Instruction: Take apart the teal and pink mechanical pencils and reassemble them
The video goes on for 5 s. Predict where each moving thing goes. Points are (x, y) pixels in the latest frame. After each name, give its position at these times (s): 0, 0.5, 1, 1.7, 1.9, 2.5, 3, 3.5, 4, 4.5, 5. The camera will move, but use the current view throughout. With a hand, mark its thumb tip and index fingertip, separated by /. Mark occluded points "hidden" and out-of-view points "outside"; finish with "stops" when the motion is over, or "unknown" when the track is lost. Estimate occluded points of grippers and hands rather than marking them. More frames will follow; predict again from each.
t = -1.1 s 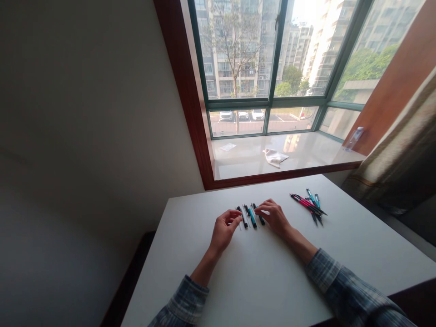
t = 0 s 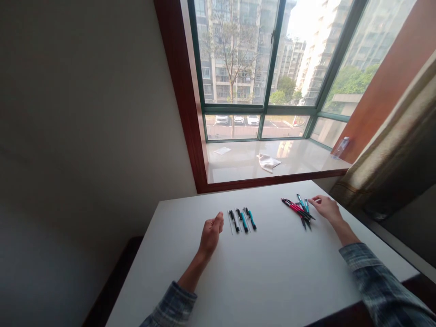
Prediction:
teal mechanical pencil: (307, 206) (310, 203) (226, 221) (238, 220) (238, 219) (238, 220) (236, 220) (237, 220) (237, 225) (235, 225) (234, 218)
black pencil grip sleeve: hidden (311, 212) (224, 207) (242, 219) (242, 219) (241, 220) (240, 219) (241, 219) (241, 222) (239, 219) (237, 213)
small silver pencil tip: hidden hidden (224, 200) (246, 216) (246, 216) (245, 215) (245, 214) (245, 213) (246, 212) (255, 204) (253, 205)
left hand: (224, 211)/(216, 231) (225, 211)/(217, 230) (225, 211)/(231, 213) (240, 224)/(245, 219) (241, 222)/(244, 224) (238, 222)/(239, 232) (237, 222)/(238, 232) (238, 220)/(239, 231) (238, 220)/(241, 234) (238, 219)/(240, 231) (235, 219)/(235, 224)
right hand: (310, 200)/(314, 202) (306, 194)/(307, 192) (228, 234)/(220, 237) (246, 210)/(254, 223) (245, 211)/(255, 222) (244, 215)/(248, 220) (245, 215)/(243, 214) (246, 215)/(245, 215) (247, 215)/(246, 217) (256, 205)/(253, 201) (256, 204)/(255, 199)

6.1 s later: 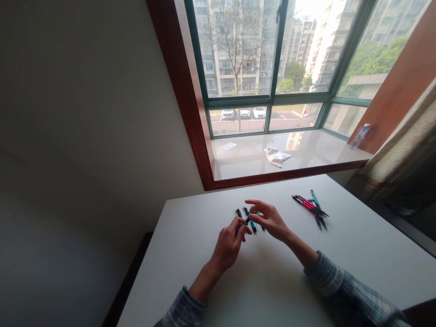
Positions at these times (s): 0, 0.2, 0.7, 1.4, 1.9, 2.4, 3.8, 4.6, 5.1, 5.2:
teal mechanical pencil: (245, 223) (240, 218) (233, 211) (237, 215) (236, 215) (235, 214) (232, 215) (239, 216) (244, 215) (247, 215)
black pencil grip sleeve: (248, 219) (244, 210) (235, 200) (238, 202) (236, 204) (237, 202) (274, 208) (266, 207) hidden hidden
thin pencil lead tube: hidden hidden hidden hidden hidden hidden (230, 201) (239, 201) (246, 204) (251, 206)
left hand: (247, 224)/(250, 229) (244, 220)/(245, 221) (236, 209)/(239, 208) (239, 214)/(242, 215) (238, 213)/(240, 215) (237, 213)/(240, 214) (233, 212)/(236, 212) (241, 212)/(243, 212) (248, 214)/(249, 214) (251, 216)/(252, 215)
right hand: (250, 215)/(246, 201) (245, 214)/(243, 193) (237, 199)/(229, 185) (232, 206)/(228, 188) (236, 201)/(231, 194) (234, 205)/(230, 194) (274, 215)/(266, 202) (268, 214)/(263, 196) (253, 212)/(250, 209) (250, 216)/(247, 213)

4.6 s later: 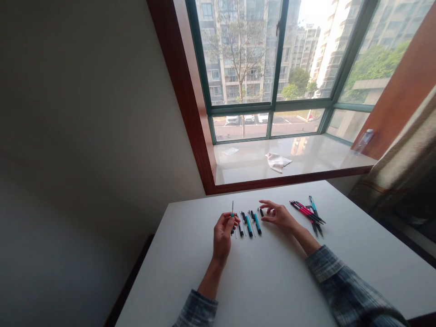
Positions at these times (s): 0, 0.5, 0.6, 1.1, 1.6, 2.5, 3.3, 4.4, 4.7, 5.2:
teal mechanical pencil: (232, 220) (237, 219) (239, 220) (232, 225) (233, 227) (231, 226) (238, 231) (232, 229) (233, 229) (238, 230)
thin pencil lead tube: (233, 206) (240, 209) (244, 211) (261, 215) (248, 231) (260, 224) hidden hidden hidden (261, 226)
left hand: (234, 217)/(237, 217) (240, 219)/(242, 218) (243, 221)/(245, 219) (243, 221)/(245, 221) (248, 225)/(247, 225) (245, 222)/(245, 224) (250, 226)/(252, 227) (245, 222)/(249, 222) (246, 223)/(249, 222) (240, 219)/(248, 219)
right hand: (262, 219)/(259, 202) (246, 217)/(244, 214) (242, 220)/(240, 218) (260, 214)/(257, 211) (249, 236)/(250, 234) (262, 224)/(260, 224) (255, 222)/(252, 216) (261, 215)/(255, 209) (262, 215)/(255, 208) (242, 239)/(245, 239)

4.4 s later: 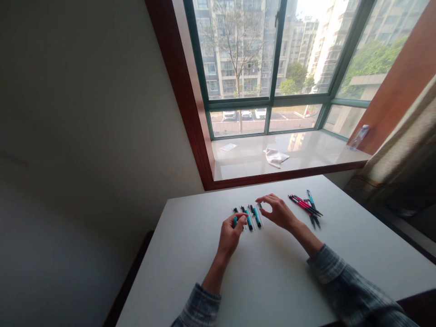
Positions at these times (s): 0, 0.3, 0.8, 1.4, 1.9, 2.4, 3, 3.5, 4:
teal mechanical pencil: (235, 222) (236, 221) (241, 223) (242, 220) (258, 214) (279, 206) (268, 214) stops
left hand: (246, 216)/(249, 215) (247, 217)/(249, 216) (241, 213)/(248, 213) (237, 211)/(235, 208) (253, 220)/(250, 218) (251, 220)/(248, 218) (251, 219)/(249, 218) (254, 221)/(253, 220) (252, 218)/(246, 211)
right hand: (261, 208)/(255, 203) (262, 209)/(255, 202) (243, 232)/(246, 232) (246, 225)/(247, 224) (264, 208)/(263, 204) (277, 209)/(275, 205) (271, 223)/(267, 225) (264, 222)/(261, 219) (261, 209)/(260, 209)

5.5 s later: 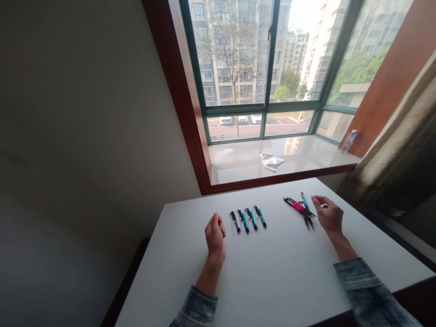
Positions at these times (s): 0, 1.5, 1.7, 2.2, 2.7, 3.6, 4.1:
teal mechanical pencil: (305, 201) (239, 222) (242, 225) (241, 222) (242, 224) (240, 222) (244, 226)
black pencil grip sleeve: (308, 210) (243, 216) (248, 220) (245, 219) (247, 219) (245, 215) (251, 220)
small silver pencil tip: hidden (246, 209) (252, 216) (250, 213) (252, 213) (264, 202) (263, 204)
left hand: (218, 213)/(221, 223) (241, 217)/(243, 219) (246, 220)/(248, 223) (245, 218)/(247, 222) (246, 218)/(247, 223) (245, 220)/(243, 216) (251, 224)/(251, 220)
right hand: (314, 197)/(314, 198) (249, 207)/(258, 219) (250, 210)/(260, 220) (251, 214)/(250, 215) (252, 213)/(250, 211) (264, 203)/(262, 200) (252, 213)/(264, 220)

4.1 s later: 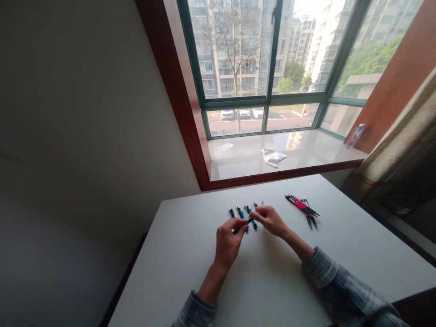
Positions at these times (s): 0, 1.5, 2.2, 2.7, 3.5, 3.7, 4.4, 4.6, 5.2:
black pencil grip sleeve: (250, 220) (248, 215) (250, 213) (254, 209) (269, 208) stops
right hand: (250, 213)/(264, 221) (248, 213)/(244, 201) (249, 215)/(246, 202) (255, 208)/(250, 196) (268, 208)/(266, 202) (272, 216)/(266, 200) (261, 209)/(260, 206) (249, 222)/(248, 223) (248, 231)/(250, 217)

